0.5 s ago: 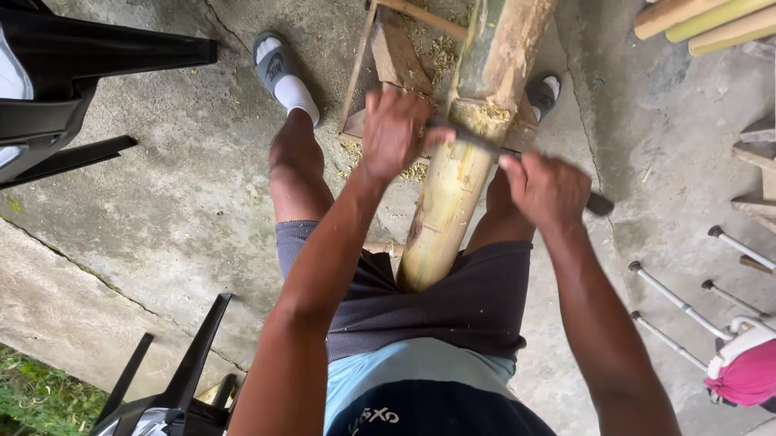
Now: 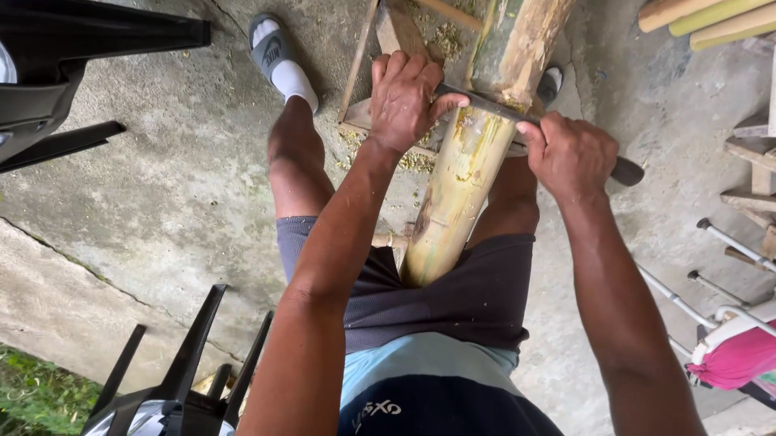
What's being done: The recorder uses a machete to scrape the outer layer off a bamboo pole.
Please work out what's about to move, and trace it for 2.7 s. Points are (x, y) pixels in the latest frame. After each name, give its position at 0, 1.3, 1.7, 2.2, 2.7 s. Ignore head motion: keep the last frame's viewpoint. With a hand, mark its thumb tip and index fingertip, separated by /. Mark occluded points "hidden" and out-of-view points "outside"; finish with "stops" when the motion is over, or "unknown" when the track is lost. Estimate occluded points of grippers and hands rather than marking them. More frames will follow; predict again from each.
dark-bladed machete: (519, 117) (514, 142) (516, 137) (484, 240) (486, 159)
left hand: (469, 104)/(438, 81) (469, 134)/(435, 117) (477, 128)/(438, 100) (441, 232)/(419, 223) (415, 129)/(393, 142)
right hand: (521, 124)/(547, 140) (515, 152)/(539, 166) (513, 138)/(536, 150) (484, 241)/(502, 247) (497, 161)/(506, 161)

